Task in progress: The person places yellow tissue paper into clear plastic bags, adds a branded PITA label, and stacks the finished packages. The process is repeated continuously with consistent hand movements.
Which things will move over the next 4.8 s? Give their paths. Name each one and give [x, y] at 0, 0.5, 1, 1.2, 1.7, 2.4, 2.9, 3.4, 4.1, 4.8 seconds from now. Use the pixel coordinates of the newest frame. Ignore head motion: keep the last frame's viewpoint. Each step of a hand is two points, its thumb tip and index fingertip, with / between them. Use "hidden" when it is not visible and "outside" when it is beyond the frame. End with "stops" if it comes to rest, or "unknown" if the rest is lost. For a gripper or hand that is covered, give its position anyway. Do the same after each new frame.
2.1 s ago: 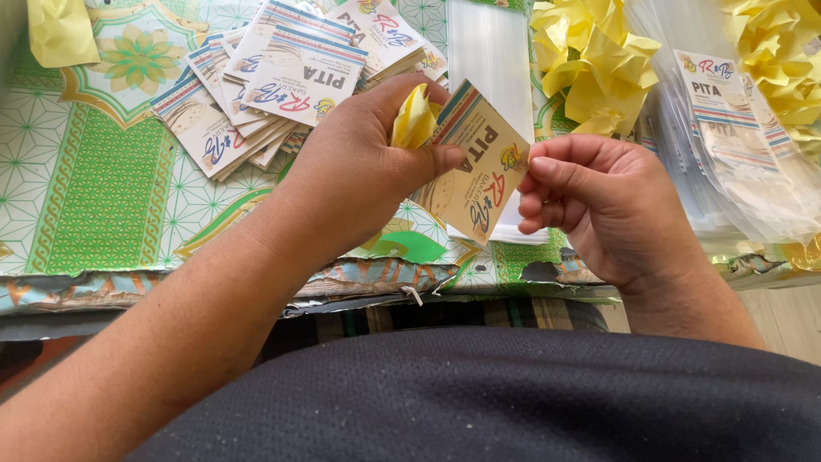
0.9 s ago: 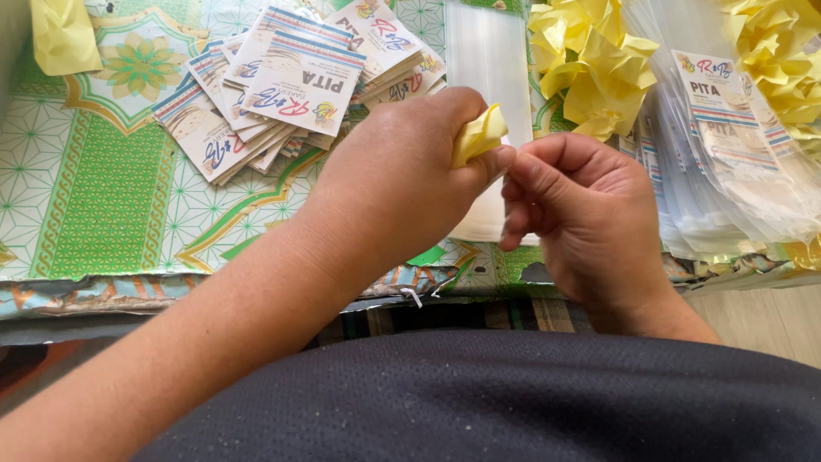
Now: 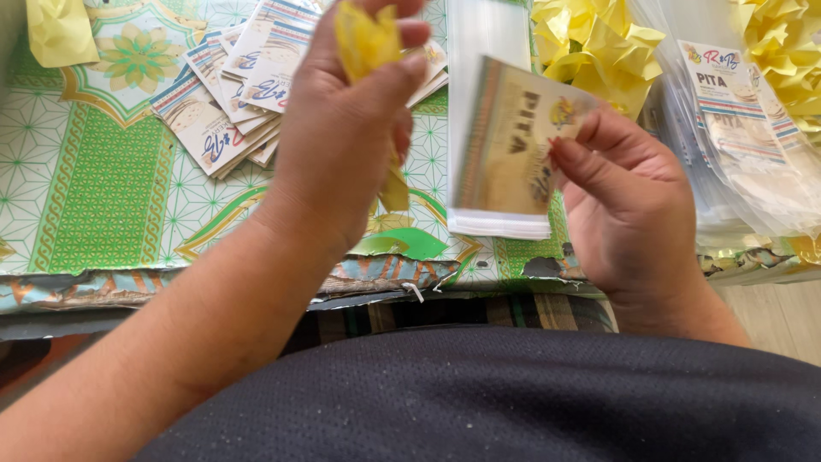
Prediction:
crumpled yellow backing papers: [369, 58] [409, 98] [424, 108] [385, 112] [439, 141] [452, 98] [489, 54] [464, 77] [490, 136] [478, 137]
PITA sticker label: [526, 139] [642, 75] [570, 113] [691, 49] [582, 79] [555, 113] [554, 86] [510, 123] [504, 141] [499, 139]
left hand: [419, 58]/[413, 1] [465, 108]/[456, 115] [483, 101]/[482, 102] [448, 76]/[447, 104] [477, 175]/[445, 139] [496, 123]/[445, 99] [511, 77]/[496, 27] [477, 108]/[448, 66] [459, 135]/[477, 101] [464, 151]/[459, 114]
right hand: [560, 139]/[552, 140] [660, 96]/[631, 95] [665, 107]/[599, 134] [727, 104]/[686, 77] [554, 200]/[619, 120] [564, 156]/[607, 117] [570, 113]/[637, 35] [534, 138]/[548, 152] [509, 153]/[534, 133] [507, 159]/[529, 113]

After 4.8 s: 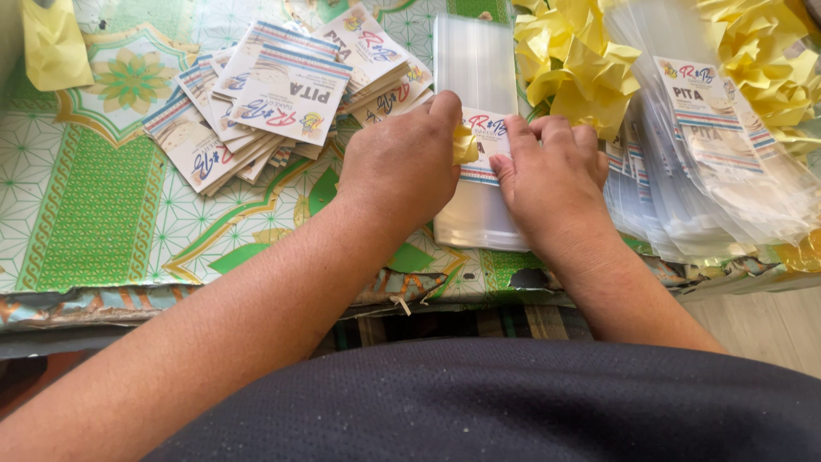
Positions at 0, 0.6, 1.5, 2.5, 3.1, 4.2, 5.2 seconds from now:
crumpled yellow backing papers: [463, 145] [452, 137] [451, 137] [441, 127] [476, 159] [446, 148] [353, 89]
PITA sticker label: [482, 146] [486, 144] [496, 129] [711, 71] [697, 109] stops
PITA sticker label: [290, 94] [290, 94] [290, 94] [290, 94] [290, 94] [290, 94] [398, 119]
clear plastic bag: [480, 132] [480, 132] [493, 121] [712, 71] [697, 112] stops
left hand: [450, 159]/[445, 124] [453, 161]/[437, 109] [454, 156]/[441, 110] [447, 143]/[434, 98] [486, 179]/[486, 125] [458, 179]/[428, 120] [330, 113]/[313, 60]
right hand: [492, 165]/[512, 122] [475, 193]/[531, 116] [536, 152]/[544, 122] [771, 92]/[754, 106] [505, 164]/[513, 143] [542, 154]/[551, 152] [508, 177]/[534, 127]

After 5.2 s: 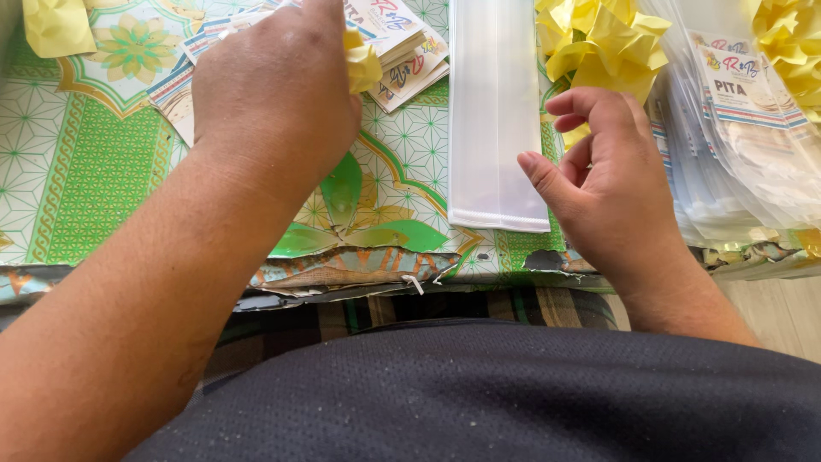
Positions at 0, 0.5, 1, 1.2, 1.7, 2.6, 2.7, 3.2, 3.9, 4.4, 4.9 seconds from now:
crumpled yellow backing papers: [361, 63] [443, 119] [448, 71] [449, 81] [439, 89] [465, 110] [463, 107] [523, 118] [473, 66] [412, 43] [440, 66]
PITA sticker label: [412, 94] [490, 112] [509, 110] [495, 129] [491, 131] [493, 157] [492, 155] [545, 40] [555, 85] [555, 124] [575, 87]
left hand: [336, 89]/[318, 30] [516, 104]/[488, 95] [501, 78]/[462, 33] [476, 126]/[451, 72] [473, 105]/[445, 65] [468, 137]/[473, 77] [464, 138]/[468, 78] [535, 137]/[531, 71] [521, 101]/[498, 37] [486, 30]/[471, 19] [502, 61]/[488, 57]
right hand: [523, 161]/[555, 107] [459, 193]/[496, 114] [521, 165]/[525, 144] [541, 158]/[550, 142] [588, 135]/[566, 127] [547, 175]/[536, 169] [548, 174]/[539, 169] [556, 134]/[553, 134] [602, 94]/[597, 100] [571, 122]/[568, 102] [601, 130]/[575, 96]

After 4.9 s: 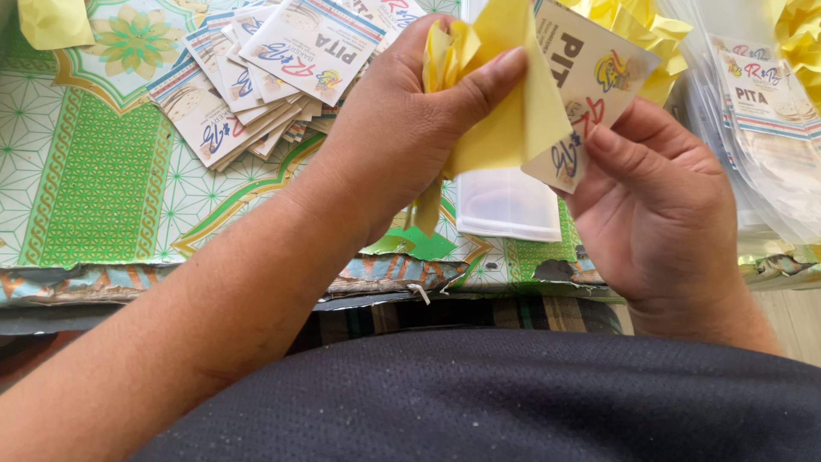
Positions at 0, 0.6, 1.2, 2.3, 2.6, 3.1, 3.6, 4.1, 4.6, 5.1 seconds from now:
crumpled yellow backing papers: [449, 71] [392, 48] [504, 134] [506, 123] [463, 60] [479, 95] [485, 116] [477, 116] [470, 116] [468, 124]
PITA sticker label: [584, 92] [628, 58] [576, 176] [576, 172] [555, 79] [527, 118] [518, 126] [511, 132] [512, 128] [521, 134]
clear plastic bag: [507, 180] [507, 180] [507, 180] [507, 180] [507, 180] [507, 180] [507, 180] [507, 180] [511, 115] [517, 125]
left hand: [511, 66]/[497, 62] [452, 6]/[430, 42] [519, 157]/[507, 122] [521, 144]/[507, 112] [507, 81]/[493, 83] [481, 114]/[456, 105] [473, 139]/[451, 109] [468, 141]/[470, 81] [477, 134]/[446, 76] [480, 150]/[458, 103]
right hand: [609, 136]/[583, 101] [633, 118]/[639, 80] [534, 169]/[591, 145] [542, 159]/[592, 135] [586, 115]/[605, 85] [550, 140]/[569, 153] [522, 157]/[554, 160] [520, 159]/[540, 107] [536, 145]/[557, 113] [562, 123]/[571, 99]

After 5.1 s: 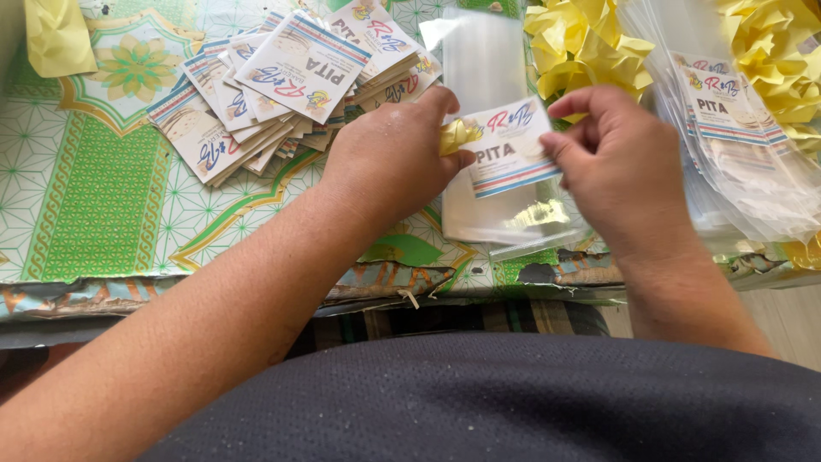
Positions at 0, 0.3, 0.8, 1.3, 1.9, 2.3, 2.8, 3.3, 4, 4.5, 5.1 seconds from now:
crumpled yellow backing papers: [458, 135] [454, 139] [451, 142] [347, 74] [472, 122] [440, 108] [465, 114] [457, 112] [460, 112] [456, 104] [509, 155]
PITA sticker label: [507, 148] [717, 41] [733, 105] [727, 112] stops
PITA sticker label: [303, 67] [303, 67] [303, 67] [393, 107] [529, 167] [509, 139] [508, 156] [505, 162] [496, 174] [505, 139] [536, 102]
clear plastic bag: [503, 139] [717, 50] [733, 108] [727, 115] stops
left hand: [469, 159]/[447, 114] [469, 175]/[449, 118] [465, 170]/[441, 112] [315, 96]/[309, 58] [512, 161]/[468, 139] [477, 140]/[457, 98] [499, 144]/[486, 112] [492, 147]/[488, 113] [493, 148]/[479, 114] [455, 124]/[440, 73] [515, 177]/[494, 149]
right hand: [549, 133]/[557, 110] [785, 71]/[770, 50] [767, 107]/[742, 96] unknown

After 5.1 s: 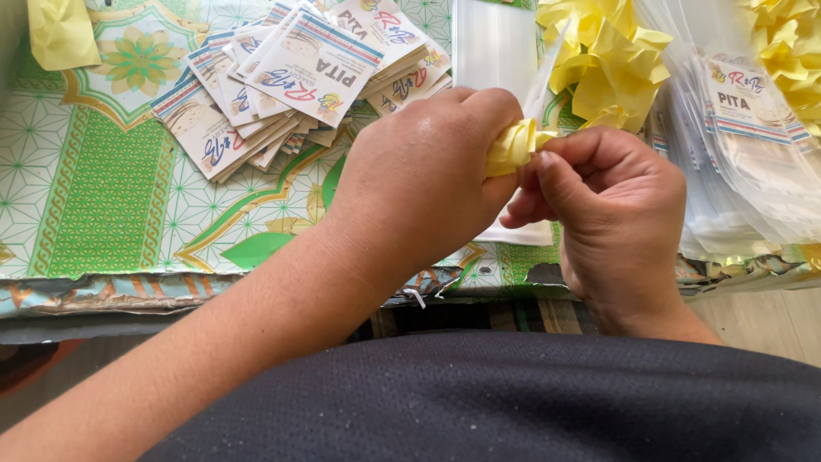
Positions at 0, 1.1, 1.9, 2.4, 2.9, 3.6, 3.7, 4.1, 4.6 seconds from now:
crumpled yellow backing papers: [516, 145] [509, 137] [429, 142] [411, 128] [479, 57] [454, 52] [463, 76] [476, 116] [475, 120]
PITA sticker label: [544, 90] [540, 174] [531, 128] [655, 95] [558, 125] [532, 81] [520, 101] [507, 128] [504, 135]
left hand: [522, 167]/[500, 138] [529, 147]/[510, 134] [480, 103]/[488, 96] [433, 67]/[427, 65] [543, 91]/[498, 62] [483, 74]/[458, 82] [483, 89]/[445, 88] [468, 139]/[442, 110] [464, 134]/[460, 96]
right hand: [547, 151]/[543, 156] [534, 162]/[552, 145] [600, 164]/[554, 119] [688, 109]/[642, 68] [609, 106]/[615, 81] [563, 105]/[560, 114] [555, 118]/[559, 127] [528, 146]/[551, 150] [520, 154]/[539, 109]

